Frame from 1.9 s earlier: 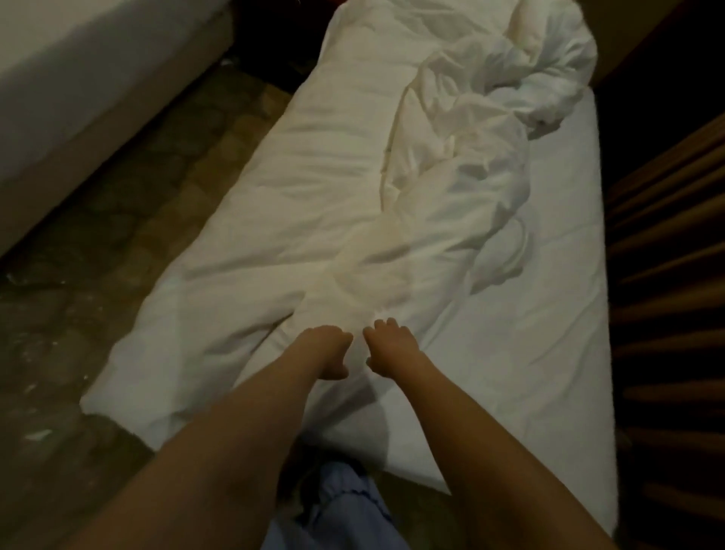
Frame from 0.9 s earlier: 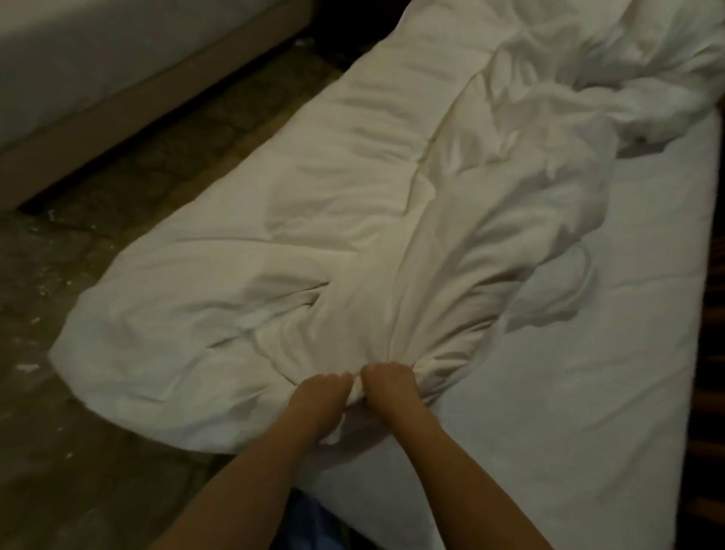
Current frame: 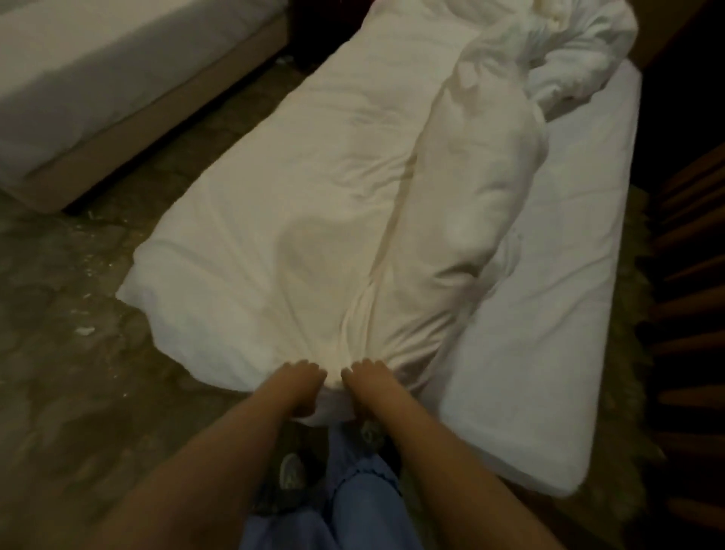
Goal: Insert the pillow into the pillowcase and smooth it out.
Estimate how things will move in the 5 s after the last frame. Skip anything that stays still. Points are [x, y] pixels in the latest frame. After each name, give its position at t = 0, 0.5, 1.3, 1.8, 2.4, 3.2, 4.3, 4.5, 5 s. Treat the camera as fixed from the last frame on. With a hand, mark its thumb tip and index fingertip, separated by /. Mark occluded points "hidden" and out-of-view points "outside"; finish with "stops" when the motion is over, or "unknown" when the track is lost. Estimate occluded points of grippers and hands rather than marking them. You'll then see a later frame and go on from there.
white duvet: [368, 198] [403, 197] [372, 239] [401, 227] [455, 258] [462, 298] [465, 247] [465, 247] [495, 242]
left hand: [313, 393]/[321, 370] [445, 353]/[441, 332] [405, 345]/[397, 331] [446, 361]/[441, 350] [471, 475]/[464, 451] [460, 544]/[458, 520] [586, 458]/[571, 424] [577, 437]/[563, 409] [568, 414]/[528, 374]
right hand: [355, 396]/[350, 372] [483, 351]/[469, 336] [420, 323]/[410, 314] [462, 350]/[458, 342] [502, 482]/[496, 464] outside [613, 444]/[595, 424] [597, 434]/[572, 412] [580, 397]/[540, 374]

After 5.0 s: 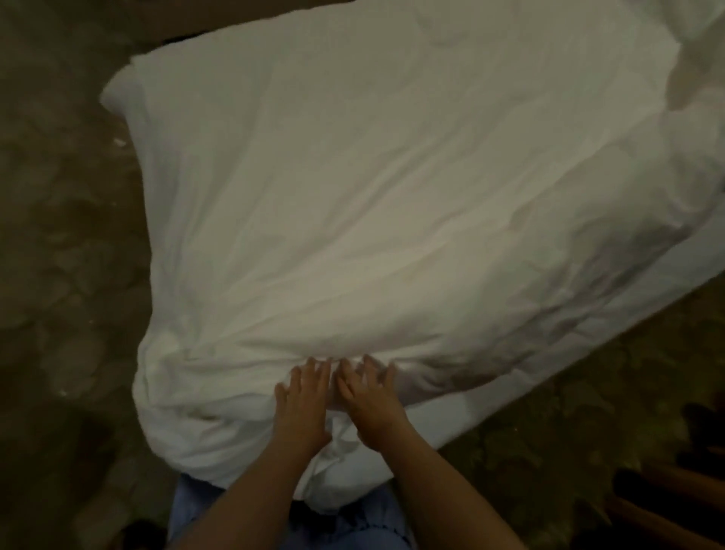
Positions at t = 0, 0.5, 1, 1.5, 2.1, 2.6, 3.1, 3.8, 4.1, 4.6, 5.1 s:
white duvet: [391, 198] [344, 255] [360, 260] [370, 285] [371, 306] [368, 335] [327, 411] [362, 393] [403, 344] [448, 283] [436, 299]
left hand: [334, 419]/[324, 352] [337, 420]/[320, 374] [329, 464]/[322, 423] outside/[348, 503] [328, 528]/[324, 500] outside outside outside outside/[359, 538] [499, 457]/[470, 415] [491, 460]/[484, 438]
right hand: [363, 415]/[341, 363] [363, 413]/[347, 376] [339, 426]/[336, 408] [365, 509]/[355, 473] [336, 525]/[329, 495] outside outside outside outside/[412, 523] [539, 443]/[507, 403] [516, 421]/[504, 404]

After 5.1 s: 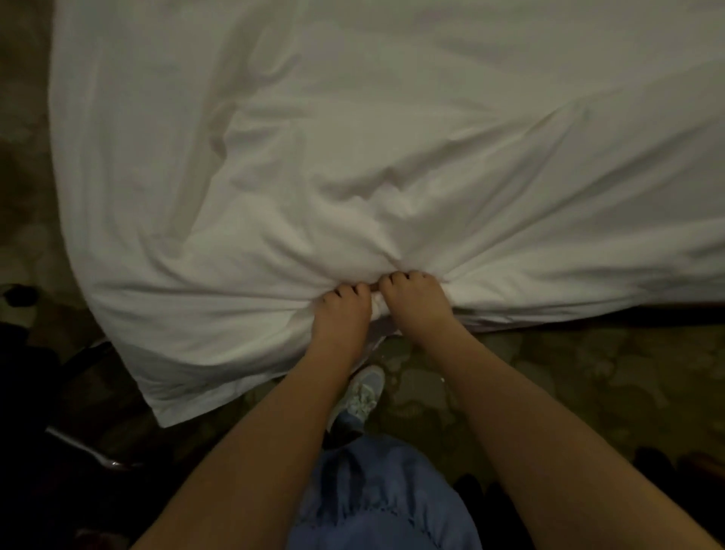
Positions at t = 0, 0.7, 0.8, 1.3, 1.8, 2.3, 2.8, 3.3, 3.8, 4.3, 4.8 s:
white duvet: [385, 142] [433, 133] [418, 162] [457, 140] [457, 140] [572, 150] [577, 171] [634, 148] outside outside outside
left hand: [349, 359]/[351, 330] [302, 381]/[304, 353] [298, 419]/[301, 381] [319, 477]/[331, 433] [450, 401]/[468, 357] [559, 336]/[563, 304] [588, 316]/[584, 292] [666, 328]/[650, 301] [668, 383]/[663, 349] outside outside
right hand: [404, 331]/[400, 305] [348, 378]/[353, 353] [342, 415]/[349, 387] [389, 497]/[390, 466] [526, 415]/[515, 385] [616, 332]/[601, 286] [605, 357]/[614, 332] [704, 332]/[693, 312] outside outside outside

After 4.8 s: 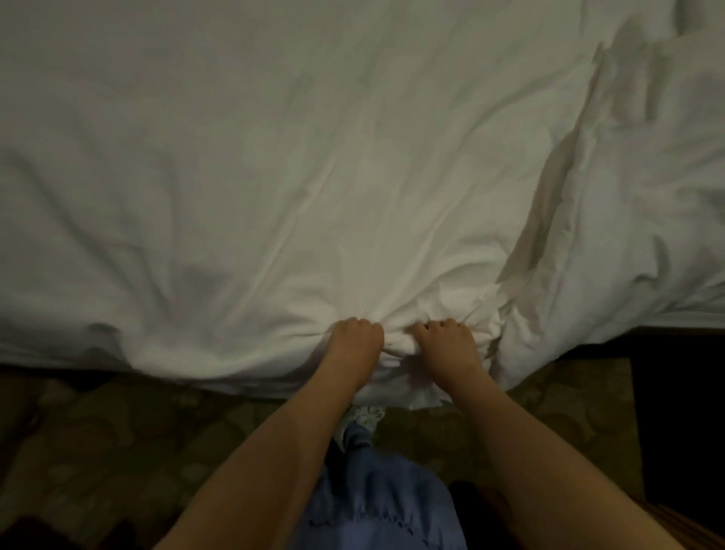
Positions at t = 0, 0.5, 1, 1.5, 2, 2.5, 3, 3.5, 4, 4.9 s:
white duvet: [334, 164] [343, 168] [387, 162] [467, 178] [514, 194] [520, 194] [546, 180] [615, 194] [671, 244] [707, 267]
left hand: [363, 341]/[370, 325] [370, 352]/[383, 333] [416, 378]/[421, 352] [554, 368]/[528, 314] [573, 360]/[555, 334] [632, 389]/[603, 365] [687, 318]/[659, 288] outside/[704, 359] outside/[712, 410] outside
right hand: [430, 376]/[430, 351] [440, 365]/[437, 347] [478, 391]/[465, 354] [556, 315]/[530, 285] [608, 337]/[573, 309] [702, 311]/[664, 289] [711, 277]/[675, 262] outside outside outside

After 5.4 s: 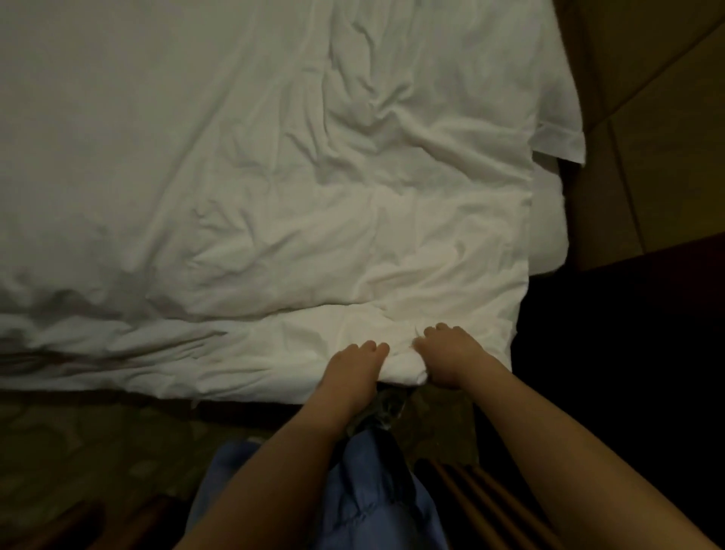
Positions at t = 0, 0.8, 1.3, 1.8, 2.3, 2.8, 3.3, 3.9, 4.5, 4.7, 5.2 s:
white duvet: [249, 176] [137, 116] [91, 144] [84, 131] [93, 221] outside outside outside outside outside [330, 124]
left hand: [373, 366]/[384, 343] [351, 302]/[353, 261] [350, 391]/[358, 338] [379, 378]/[381, 302] outside/[468, 458] [316, 532]/[305, 455] [367, 461]/[354, 399] [525, 303]/[510, 263] [499, 222]/[483, 203] [488, 229]/[465, 218] [504, 226]/[444, 210]
right hand: [422, 365]/[414, 340] [413, 277]/[401, 245] [421, 385]/[408, 324] [459, 358]/[434, 297] [609, 429]/[562, 354] [424, 445]/[397, 379] [527, 399]/[486, 350] [642, 241]/[603, 218] [571, 226]/[551, 218] [531, 223]/[523, 220] [478, 196]/[477, 205]

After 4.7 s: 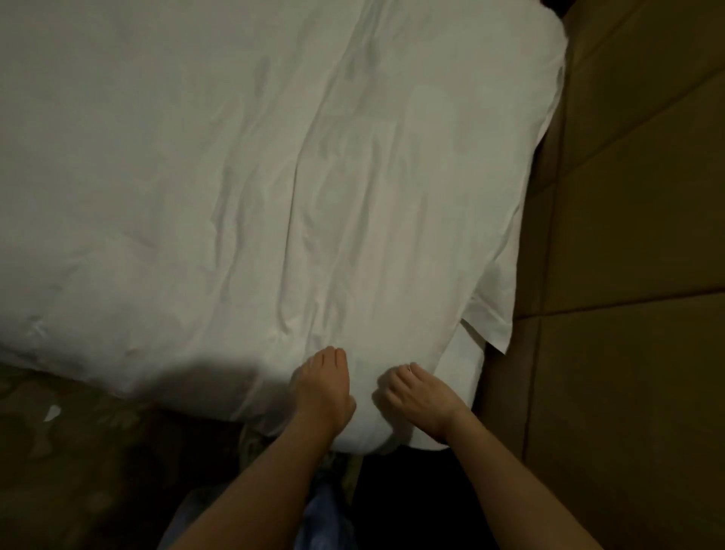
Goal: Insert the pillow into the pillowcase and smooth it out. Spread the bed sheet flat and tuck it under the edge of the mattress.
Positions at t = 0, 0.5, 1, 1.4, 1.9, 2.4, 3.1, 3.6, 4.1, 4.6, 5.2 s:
white duvet: [238, 193] [257, 215] [207, 158] [56, 86] outside outside [6, 78] [90, 108] stops
left hand: [348, 410]/[338, 380] [389, 397]/[338, 349] [319, 361]/[315, 355] [265, 339]/[259, 327] [162, 189]/[161, 140] [184, 284]/[184, 231] [484, 352]/[471, 265] [416, 481]/[416, 409] [27, 511]/[51, 421] outside unknown
right hand: [415, 407]/[410, 398] [378, 349]/[378, 355] [367, 376]/[350, 352] [272, 332]/[273, 315] [224, 150]/[171, 125] [241, 243]/[199, 217] [552, 267]/[485, 228] [472, 394]/[454, 366] [187, 388]/[172, 355] outside unknown

